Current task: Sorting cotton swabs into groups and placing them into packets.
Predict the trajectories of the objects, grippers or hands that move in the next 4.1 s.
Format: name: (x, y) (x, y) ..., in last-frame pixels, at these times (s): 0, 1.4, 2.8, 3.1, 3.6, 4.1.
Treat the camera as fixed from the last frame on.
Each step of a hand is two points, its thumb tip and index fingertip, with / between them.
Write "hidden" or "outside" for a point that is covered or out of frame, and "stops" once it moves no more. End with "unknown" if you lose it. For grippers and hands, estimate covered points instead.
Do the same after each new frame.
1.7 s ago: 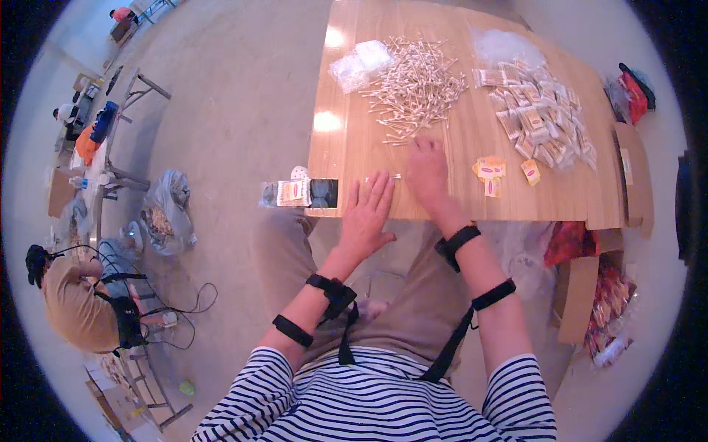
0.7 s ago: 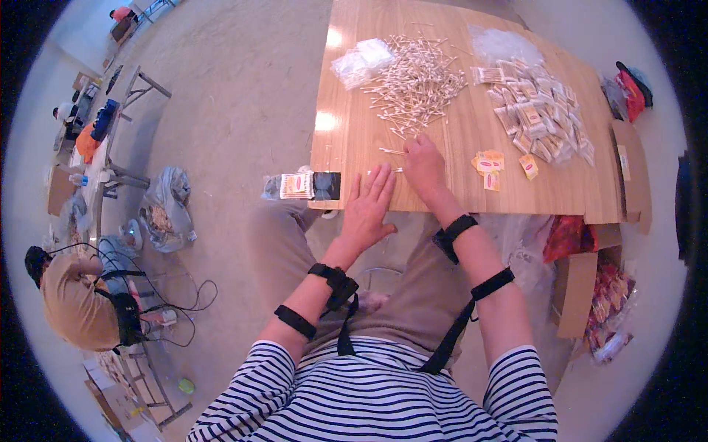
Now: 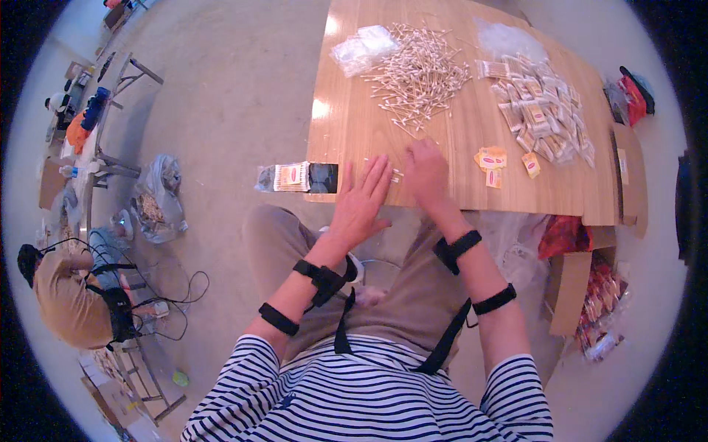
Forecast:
right hand: (408, 156)/(408, 153) (417, 135)/(420, 132) (409, 153)/(408, 147) (403, 129)/(406, 125) (408, 150)/(411, 146) (423, 130)/(424, 129)

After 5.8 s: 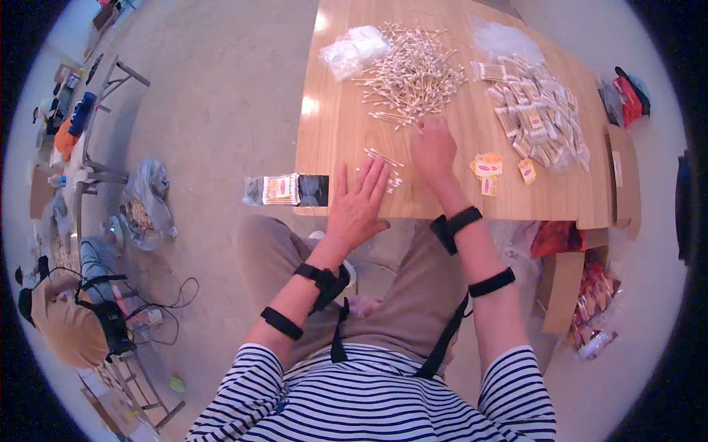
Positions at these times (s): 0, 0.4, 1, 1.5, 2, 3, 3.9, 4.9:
wooden cotton swab: hidden (427, 136) (408, 142) (393, 147) (393, 147) (393, 147) hidden hidden
right hand: (417, 136)/(418, 134) (433, 148)/(440, 141) (425, 144)/(430, 145) (438, 131)/(444, 131) (405, 146)/(407, 142) (425, 144)/(429, 142) (390, 155)/(389, 151) (380, 211)/(375, 168)

